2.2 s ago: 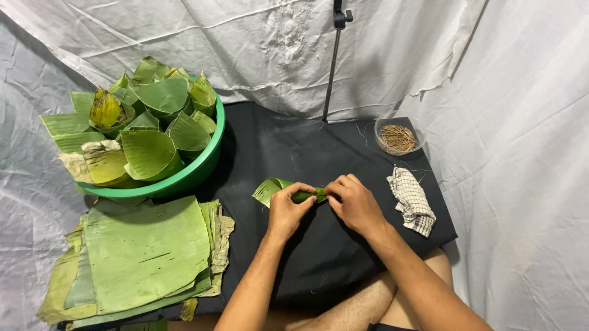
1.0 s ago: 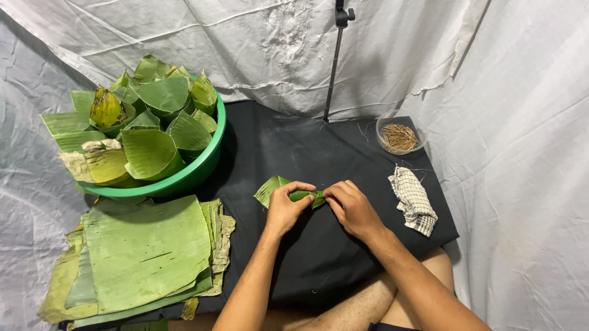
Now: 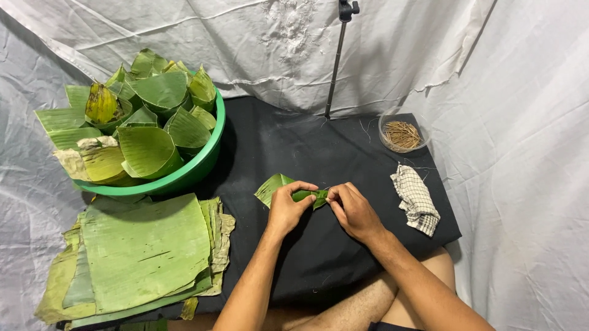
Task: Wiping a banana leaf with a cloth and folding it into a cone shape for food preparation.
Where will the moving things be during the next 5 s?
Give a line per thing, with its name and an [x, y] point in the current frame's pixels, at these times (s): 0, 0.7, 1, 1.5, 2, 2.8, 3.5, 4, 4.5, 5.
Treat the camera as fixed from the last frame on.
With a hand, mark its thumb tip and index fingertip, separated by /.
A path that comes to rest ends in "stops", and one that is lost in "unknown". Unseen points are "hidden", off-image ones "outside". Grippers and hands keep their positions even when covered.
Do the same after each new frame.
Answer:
green banana leaf cone: [290, 191] [292, 191] [293, 192] [297, 187] [300, 171] [308, 166] [307, 161] [314, 175] [312, 159] [310, 164]
left hand: [314, 202]/[317, 190] [317, 205]/[317, 190] [317, 202]/[318, 187] [317, 197]/[315, 180] [287, 176]/[272, 158] [317, 197]/[309, 178] [315, 192]/[308, 176] [316, 192]/[309, 176] [312, 190]/[308, 175] [316, 195]/[310, 179]
right hand: [331, 201]/[331, 200] [333, 201]/[332, 199] [332, 194]/[332, 190] [339, 187]/[338, 179] [341, 182]/[340, 176] [322, 194]/[322, 185] [323, 195]/[324, 182] [323, 194]/[321, 182] [321, 196]/[322, 184] [320, 197]/[322, 187]

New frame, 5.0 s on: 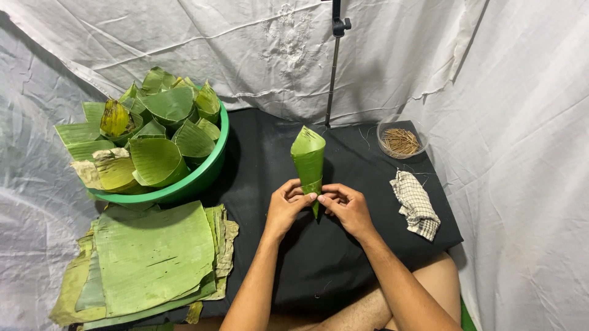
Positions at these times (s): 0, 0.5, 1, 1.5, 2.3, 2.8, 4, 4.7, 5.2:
green banana leaf cone: [309, 167] [333, 177] [327, 177] [324, 174] [320, 177] [319, 175] [318, 174] [310, 175] [298, 177]
left hand: [316, 198]/[310, 182] [318, 205]/[317, 191] [297, 186]/[293, 176] [276, 178]/[277, 172] [287, 183]/[282, 176] [291, 185]/[284, 175] [283, 178]/[284, 176] [285, 182]/[282, 174] [282, 177]/[286, 173]
right hand: [320, 200]/[322, 190] [336, 185]/[342, 175] [350, 180]/[345, 176] [348, 180]/[347, 175] [339, 183]/[338, 187] [337, 185]/[336, 189] [344, 181]/[342, 180] [342, 183]/[341, 179] [323, 201]/[320, 193]

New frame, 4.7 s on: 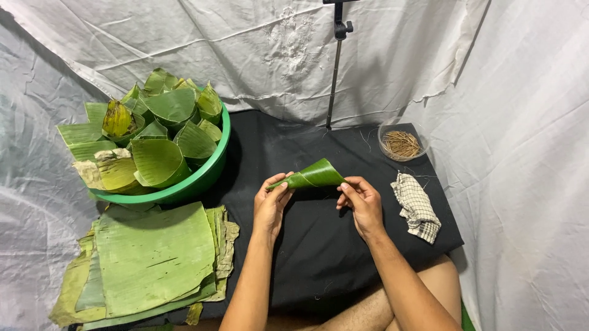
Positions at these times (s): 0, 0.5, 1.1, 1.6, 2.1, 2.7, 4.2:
green banana leaf cone: [311, 177] [299, 178] [298, 190] [312, 192] [314, 183] [313, 187] [311, 181]
left hand: [286, 183]/[283, 175] [283, 178]/[287, 174] [286, 183]/[283, 173] [305, 187]/[304, 179] [316, 193]/[311, 181] [316, 200]/[310, 181] [310, 189]/[303, 176]
right hand: [343, 185]/[342, 180] [324, 202]/[321, 195] [336, 187]/[333, 195] [327, 196]/[326, 187] [328, 192]/[329, 182] stops

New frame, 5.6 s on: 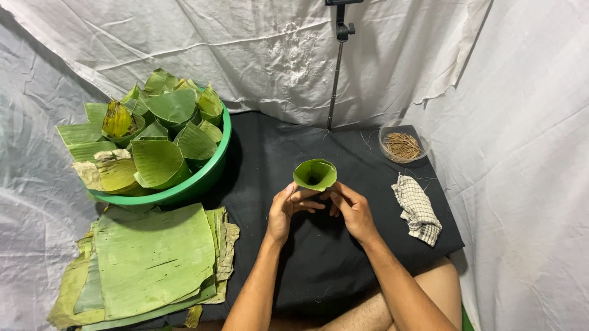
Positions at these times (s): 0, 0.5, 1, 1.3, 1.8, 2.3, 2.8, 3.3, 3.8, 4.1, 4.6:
green banana leaf cone: [315, 176] [314, 197] [314, 196] [322, 206] [319, 199] [311, 184] [302, 171] [292, 175] [313, 184] [315, 183] [307, 167]
left hand: [290, 186]/[307, 172] [293, 184]/[306, 171] [302, 193]/[303, 181] [312, 200]/[321, 190] [297, 186]/[310, 182] [279, 189]/[279, 180] [268, 176]/[275, 172] [296, 186]/[281, 170] [316, 197]/[312, 185] [321, 206]/[315, 185] [318, 200]/[310, 181]
right hand: [332, 193]/[327, 178] [335, 194]/[328, 181] [338, 192]/[328, 183] [352, 183]/[341, 180] [354, 179]/[345, 178] [356, 180]/[347, 176] [343, 186]/[339, 184] [318, 209]/[318, 205] [324, 198]/[326, 200] [326, 197]/[326, 198] [326, 197]/[321, 190]

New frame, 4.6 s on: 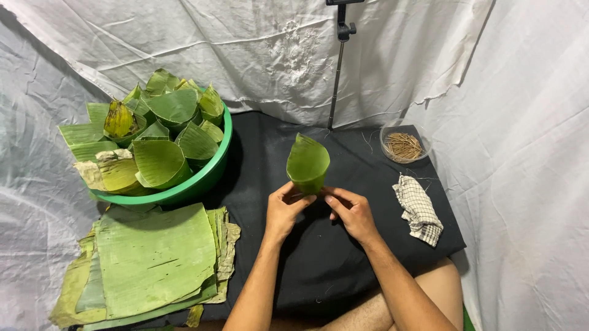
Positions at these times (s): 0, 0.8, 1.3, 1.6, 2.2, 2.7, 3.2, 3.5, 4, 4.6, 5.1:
green banana leaf cone: [308, 167] [304, 169] [305, 176] [311, 171] [331, 185] [330, 183] [329, 180] [324, 178] [321, 176] [305, 184] [300, 183]
left hand: [319, 200]/[311, 181] [316, 195]/[310, 182] [313, 193]/[310, 185] [315, 193]/[313, 182] [312, 204]/[319, 197] [291, 184]/[292, 180] [289, 185]/[289, 178] [284, 182]/[285, 177] [282, 179]/[285, 181] [285, 181]/[283, 177] [294, 185]/[288, 176]
right hand: [327, 197]/[322, 191] [327, 198]/[323, 188] [326, 198]/[322, 190] [328, 196]/[324, 190] [353, 182]/[345, 175] [350, 184]/[348, 181] [351, 183]/[349, 182] [362, 179]/[355, 168] [360, 180]/[350, 178] [333, 193]/[323, 195] [328, 198]/[321, 200]

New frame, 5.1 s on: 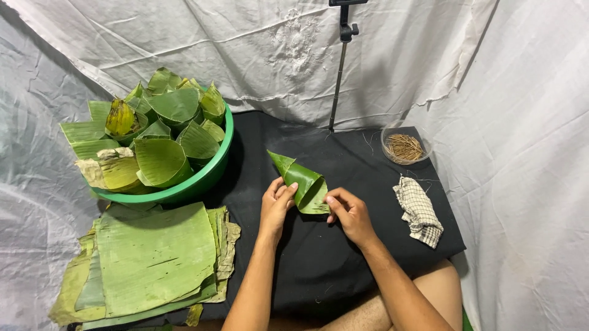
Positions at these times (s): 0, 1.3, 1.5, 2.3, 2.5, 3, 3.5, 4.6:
green banana leaf cone: [302, 183] [316, 200] [318, 200] [316, 199] [321, 210] [320, 187] [310, 191] [300, 195]
left hand: [296, 186]/[289, 177] [301, 189]/[301, 178] [298, 186]/[305, 182] [306, 195]/[311, 184] [314, 202]/[322, 195] [288, 182]/[281, 174] [326, 201]/[298, 159] [316, 206]/[317, 191]
right hand: [329, 199]/[323, 201] [333, 195]/[328, 189] [342, 191]/[330, 186] [338, 193]/[330, 187] [350, 187]/[340, 183] [353, 184]/[349, 182] [339, 191]/[338, 188] [329, 199]/[330, 197]

